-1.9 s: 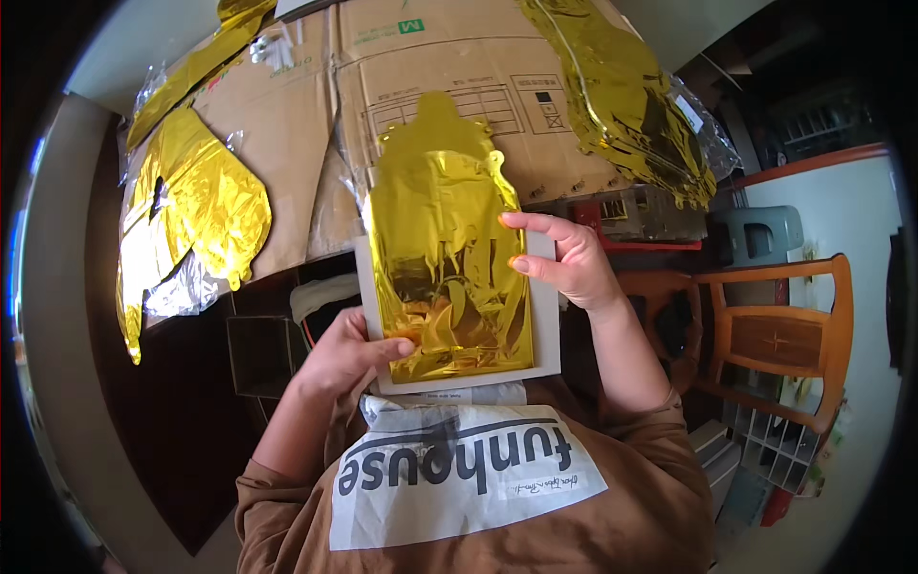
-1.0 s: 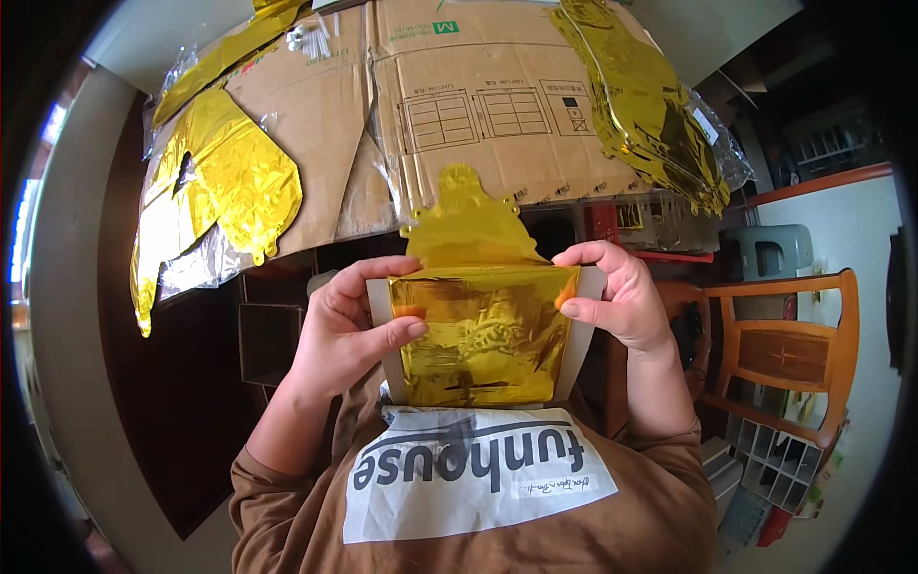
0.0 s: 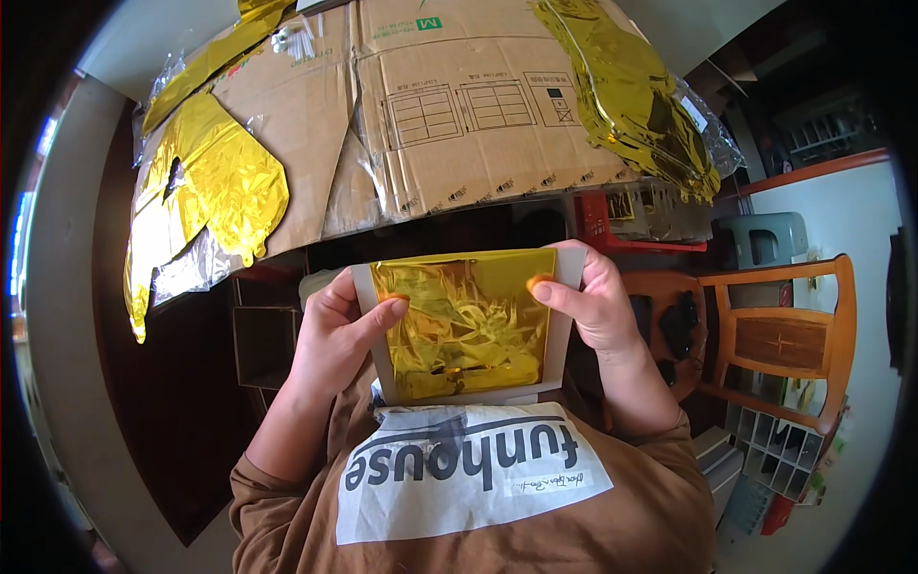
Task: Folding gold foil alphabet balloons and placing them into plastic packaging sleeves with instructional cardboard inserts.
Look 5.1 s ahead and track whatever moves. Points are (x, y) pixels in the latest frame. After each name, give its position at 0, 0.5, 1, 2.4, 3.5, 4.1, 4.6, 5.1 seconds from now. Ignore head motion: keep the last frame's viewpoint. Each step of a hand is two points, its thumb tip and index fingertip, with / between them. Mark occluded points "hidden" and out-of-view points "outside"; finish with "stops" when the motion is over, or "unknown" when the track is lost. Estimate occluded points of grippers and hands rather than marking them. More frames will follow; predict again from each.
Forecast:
folded gold foil balloon: (466, 321) (468, 317) (468, 314) (467, 195) (464, 134) stops
white cardboard insert: (468, 327) (471, 325) (472, 322) (474, 214) (465, 153) stops
left hand: (399, 303)/(402, 280) (406, 289)/(413, 273) (407, 276)/(418, 260) (402, 166)/(365, 126) (452, 152)/(423, 84) (446, 146)/(424, 82) (448, 148)/(428, 86) (437, 146)/(418, 80)
right hand: (538, 287)/(536, 261) (534, 273)/(537, 283) (533, 289)/(532, 274) (514, 144)/(517, 137) (474, 127)/(489, 79) (530, 174)/(547, 178) (539, 174)/(536, 145) (538, 170)/(535, 152)

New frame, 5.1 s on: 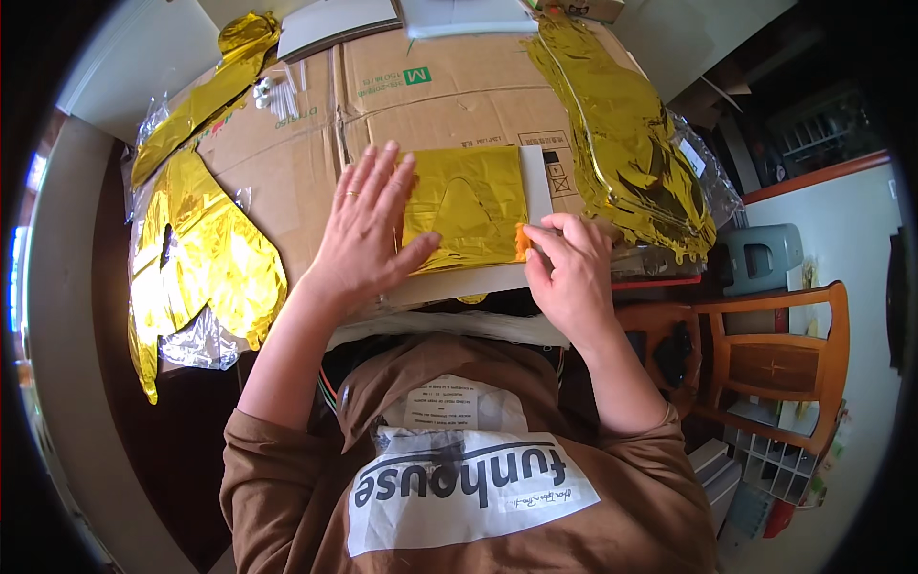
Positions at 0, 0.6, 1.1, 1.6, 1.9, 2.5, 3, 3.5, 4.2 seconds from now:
left hand: (430, 231)/(407, 156) (447, 250)/(429, 175) (416, 295)/(386, 180) (413, 286)/(379, 184) (411, 297)/(381, 193) (421, 249)/(405, 166) (413, 256)/(398, 162) (476, 223)/(424, 153) (467, 233)/(411, 157)
right hand: (532, 251)/(529, 232) (473, 191)/(505, 145) (473, 203)/(500, 150) (471, 207)/(493, 149) unknown

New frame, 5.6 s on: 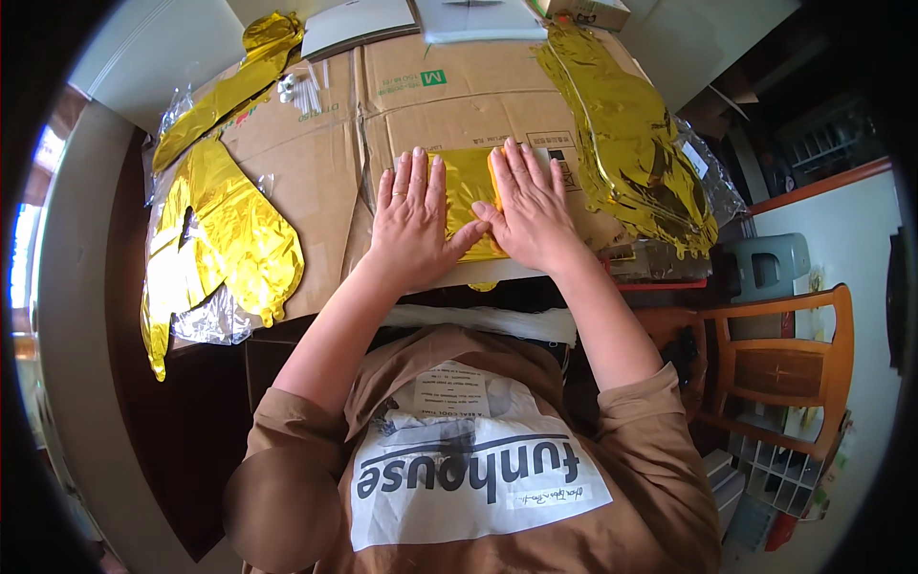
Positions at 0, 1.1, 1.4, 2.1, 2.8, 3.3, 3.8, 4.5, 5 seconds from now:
white cardboard insert: (465, 218) (485, 216) (541, 227) (525, 84) (484, 189) (475, 217) stops
left hand: (480, 221)/(433, 156) (497, 209)/(446, 147) (497, 208)/(448, 148) (491, 204)/(443, 145) (492, 207)/(444, 146) (494, 216)/(448, 155) (472, 218)/(450, 159) (377, 184)/(376, 147) (399, 165)/(406, 136)
right hand: (478, 203)/(502, 148) (560, 255)/(543, 266) (606, 262)/(592, 268) (598, 122)/(598, 119) (559, 215)/(578, 220) (554, 174)/(559, 166) (532, 201)/(557, 152) (492, 210)/(508, 155) (490, 206)/(504, 152)

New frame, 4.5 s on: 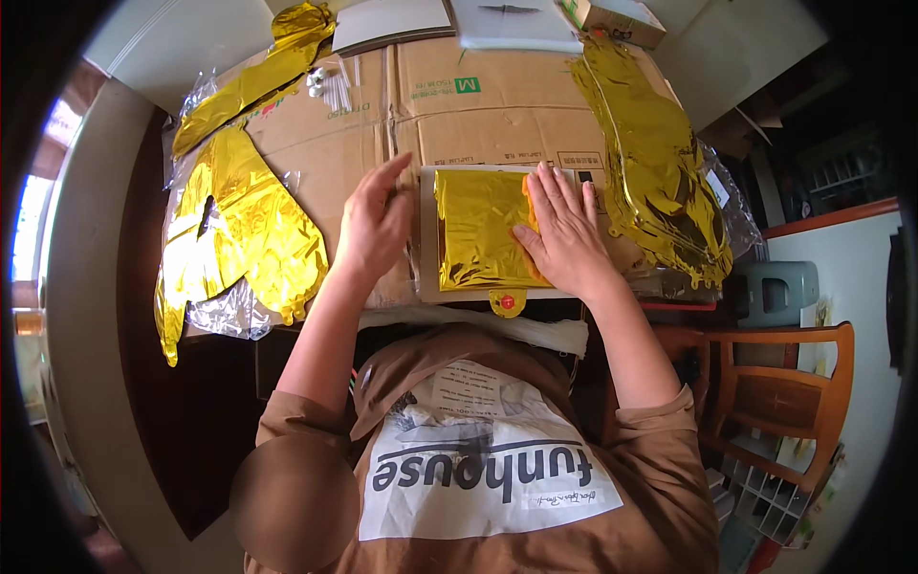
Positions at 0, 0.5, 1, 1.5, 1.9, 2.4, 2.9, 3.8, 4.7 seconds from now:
left hand: (405, 194)/(407, 156) (429, 176)/(437, 145) (424, 173)/(425, 144) (439, 223)/(457, 196) (453, 263)/(472, 236) (438, 283)/(465, 248) (444, 269)/(463, 244) (416, 247)/(422, 204) (415, 270)/(427, 231)
right hand: (517, 228)/(537, 174) (515, 224)/(533, 170) (515, 222)/(532, 170) (545, 254)/(544, 213) (519, 305)/(515, 292) (529, 287)/(526, 279) (527, 306)/(523, 294) (553, 285)/(547, 253) (544, 293)/(533, 272)

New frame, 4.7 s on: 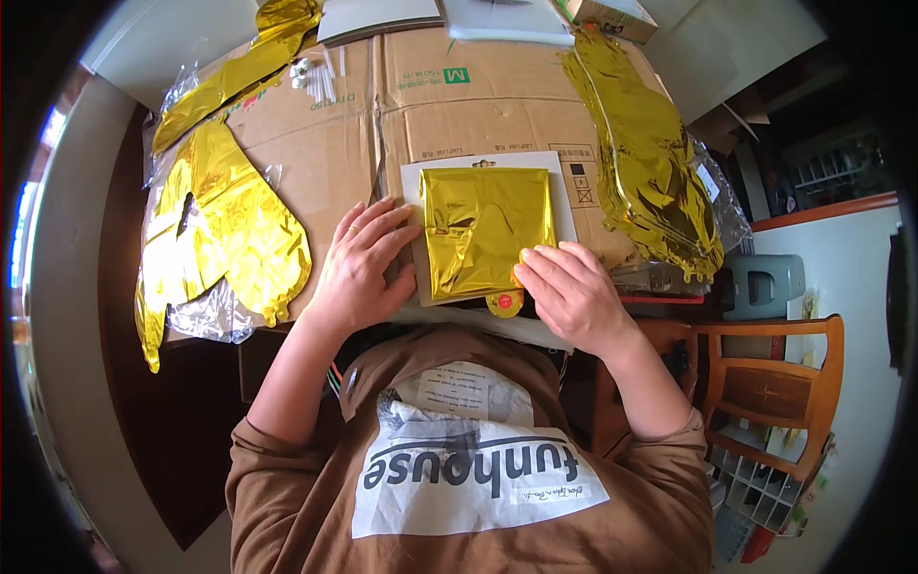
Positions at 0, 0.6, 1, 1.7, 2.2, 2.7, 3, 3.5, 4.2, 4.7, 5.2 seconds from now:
folded gold foil balloon: (489, 231) (483, 226) (494, 234) (493, 227) (497, 229) (484, 135) (459, 84) (478, 231) (488, 288) (482, 335) (487, 378)
white cardboard insert: (491, 228) (489, 228) (494, 231) (493, 227) (490, 227) (489, 266) (507, 302) (482, 284) (487, 326) (481, 379) (485, 412)
left hand: (403, 266)/(415, 226) (405, 232)/(406, 192) (439, 189)/(437, 160) (436, 177)/(433, 156) (432, 308)/(433, 323) (433, 331)/(445, 319) (454, 342)/(466, 331) (425, 325)/(445, 291) (445, 354)/(448, 337) (424, 362)/(428, 334) (424, 397)/(415, 344)
right hand: (537, 289)/(526, 268) (537, 284)/(528, 261) (547, 293)/(538, 269) (535, 277)/(529, 254) (568, 253)/(559, 240) (547, 79)/(543, 73) (523, 35)/(520, 33) (527, 308)/(523, 291) (558, 327)/(569, 291) (541, 379)/(538, 352) (568, 373)/(587, 318)

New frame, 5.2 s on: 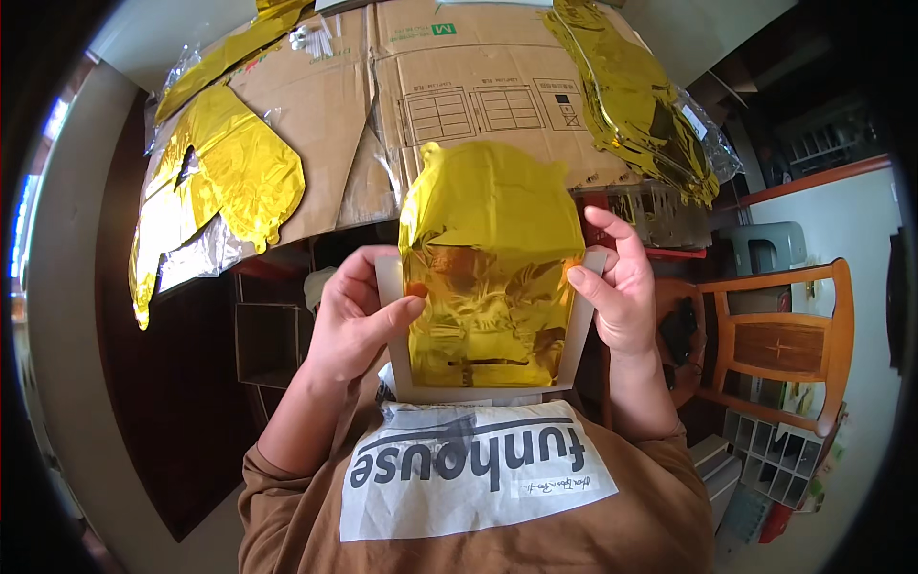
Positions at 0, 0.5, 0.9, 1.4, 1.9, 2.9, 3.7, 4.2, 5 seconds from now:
folded gold foil balloon: (488, 280) (491, 339) (492, 340) (492, 326) (490, 332) (484, 305) (457, 150) (459, 143) (460, 158)
white cardboard insert: (488, 327) (491, 346) (493, 346) (492, 334) (491, 335) (483, 320) (460, 171) (461, 168) (463, 180)
left hand: (419, 298)/(408, 243) (412, 331)/(415, 267) (425, 337)/(380, 220) (418, 312)/(417, 241) (417, 295)/(428, 261) (414, 259)/(419, 262) (390, 120)/(391, 125) (401, 119)/(399, 126) (387, 147)/(384, 125)
right hand: (575, 269)/(587, 212) (586, 314)/(585, 277) (585, 308)/(586, 285) (585, 303)/(584, 239) (571, 298)/(569, 285) (549, 265)/(547, 266) (553, 161)/(549, 110) (527, 175)/(518, 156) (533, 185)/(531, 170)

